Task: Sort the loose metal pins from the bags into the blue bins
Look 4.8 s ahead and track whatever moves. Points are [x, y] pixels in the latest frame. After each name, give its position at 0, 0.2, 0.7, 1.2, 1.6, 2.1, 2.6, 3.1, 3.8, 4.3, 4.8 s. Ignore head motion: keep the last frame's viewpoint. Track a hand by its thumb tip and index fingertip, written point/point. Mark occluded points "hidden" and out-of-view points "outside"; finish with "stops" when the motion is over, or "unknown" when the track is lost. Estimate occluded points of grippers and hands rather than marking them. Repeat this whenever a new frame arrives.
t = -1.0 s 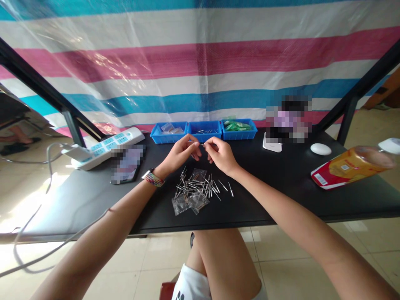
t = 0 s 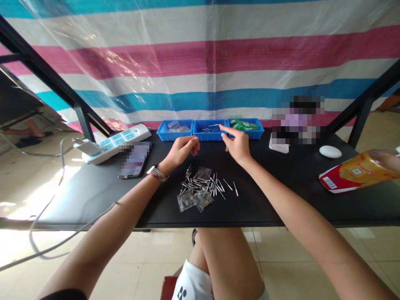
small clear plastic bag: [204, 173] [204, 173] [202, 172] [206, 151] [206, 147] [207, 146] [180, 127] hidden hidden hidden hidden
thin metal pin: hidden hidden hidden hidden hidden hidden hidden hidden [206, 157] [209, 145] [210, 143]
left hand: [201, 137]/[198, 151] [200, 138]/[197, 151] [202, 140]/[198, 154] [206, 152]/[210, 143] [209, 148]/[202, 151] [206, 146]/[208, 143] [182, 126]/[176, 123] [184, 130]/[182, 120] [202, 143]/[203, 141] [209, 146]/[205, 150] [208, 143]/[204, 148]
right hand: [222, 133]/[218, 128] [211, 154]/[207, 151] [207, 172]/[199, 169] [211, 151]/[210, 145] [209, 143]/[211, 146] [212, 141]/[213, 143] [214, 147]/[211, 149] [218, 172]/[210, 176] [210, 154]/[209, 152] [211, 144]/[213, 145] [211, 141]/[215, 147]

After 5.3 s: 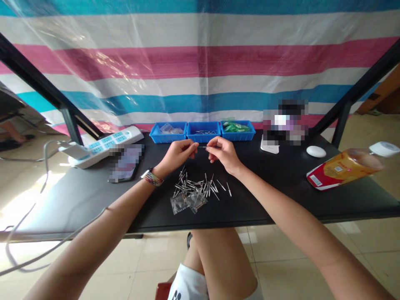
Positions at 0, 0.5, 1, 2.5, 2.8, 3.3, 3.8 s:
thin metal pin: hidden hidden hidden [202, 148] [203, 146] [202, 134] hidden
left hand: [200, 145]/[195, 154] [195, 141]/[194, 153] [195, 141]/[193, 154] [200, 148]/[197, 151] [200, 146]/[196, 155] [193, 139]/[195, 150] [194, 140]/[194, 150]
right hand: [204, 148]/[209, 148] [212, 139]/[210, 136] [207, 175]/[203, 178] [203, 145]/[206, 151] [204, 149]/[209, 148] [206, 144]/[204, 141] [194, 171]/[191, 176]

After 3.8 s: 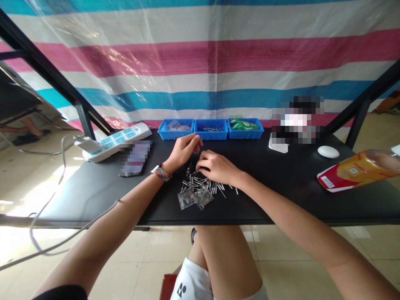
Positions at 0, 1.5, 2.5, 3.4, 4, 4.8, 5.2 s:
small clear plastic bag: [203, 197] [203, 197] [202, 199] [203, 158] [210, 147] [187, 128] hidden
left hand: [201, 136]/[201, 147] [207, 144]/[202, 149] [200, 137]/[199, 150] [202, 141]/[204, 142] [209, 145]/[206, 146] [189, 128]/[186, 129] [178, 125]/[175, 125]
right hand: [200, 168]/[197, 172] [210, 140]/[213, 147] [199, 192]/[201, 190] [205, 153]/[206, 159] [211, 144]/[211, 147] [205, 164]/[210, 165] [215, 172]/[214, 173]

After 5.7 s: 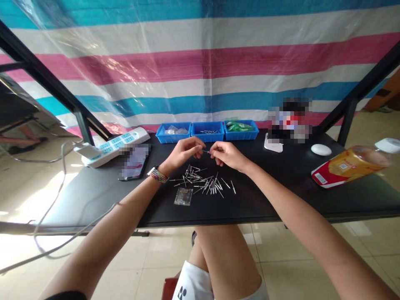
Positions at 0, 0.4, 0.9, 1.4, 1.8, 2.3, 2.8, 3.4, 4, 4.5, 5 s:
small clear plastic bag: [183, 197] [183, 197] [183, 197] [183, 197] [183, 197] [183, 197] [178, 200] [208, 144] [205, 144] [187, 129] hidden
left hand: [204, 148]/[202, 148] [205, 148]/[201, 152] [205, 145]/[201, 155] [205, 147]/[202, 150] [204, 144]/[200, 153] [197, 136]/[195, 148] [196, 136]/[195, 147] [203, 145]/[206, 144] [201, 144]/[206, 133] [187, 131]/[182, 123] [177, 130]/[176, 124]
right hand: [209, 153]/[212, 153] [209, 149]/[212, 152] [208, 146]/[212, 146] [209, 143]/[213, 146] [210, 148]/[214, 148] [212, 141]/[210, 139] [186, 203]/[189, 201] [209, 140]/[212, 138] [207, 142]/[209, 146] [205, 159]/[206, 160] [198, 167]/[197, 169]

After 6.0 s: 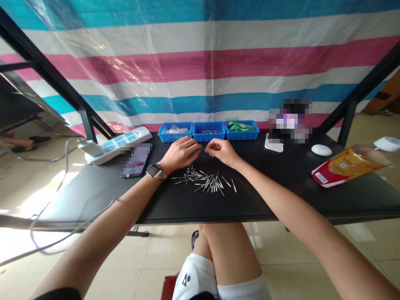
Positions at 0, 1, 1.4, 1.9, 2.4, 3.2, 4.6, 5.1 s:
thin metal pin: hidden hidden hidden hidden hidden [198, 166] [204, 149] [204, 147]
right hand: [203, 150]/[208, 151] [203, 150]/[209, 149] [203, 146]/[208, 149] [204, 147]/[209, 148] [212, 135]/[212, 144] [203, 161]/[201, 163] [205, 148]/[208, 147] [205, 144]/[209, 149]

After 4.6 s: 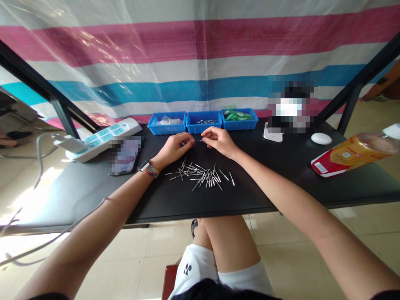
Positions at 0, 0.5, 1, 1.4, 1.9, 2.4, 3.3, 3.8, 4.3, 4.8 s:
thin metal pin: [199, 141] [199, 139] [199, 139] [205, 124] hidden hidden hidden hidden hidden hidden
thin metal pin: hidden hidden hidden hidden hidden [198, 142] [198, 140] [198, 138] [197, 140] [212, 121]
right hand: [201, 140]/[204, 139] [200, 136]/[205, 141] [202, 139]/[207, 138] [212, 128]/[208, 128] [195, 163]/[192, 166] [201, 146]/[202, 144] [199, 140]/[202, 140] [200, 138]/[202, 138] [200, 142]/[203, 140] [214, 121]/[214, 125]

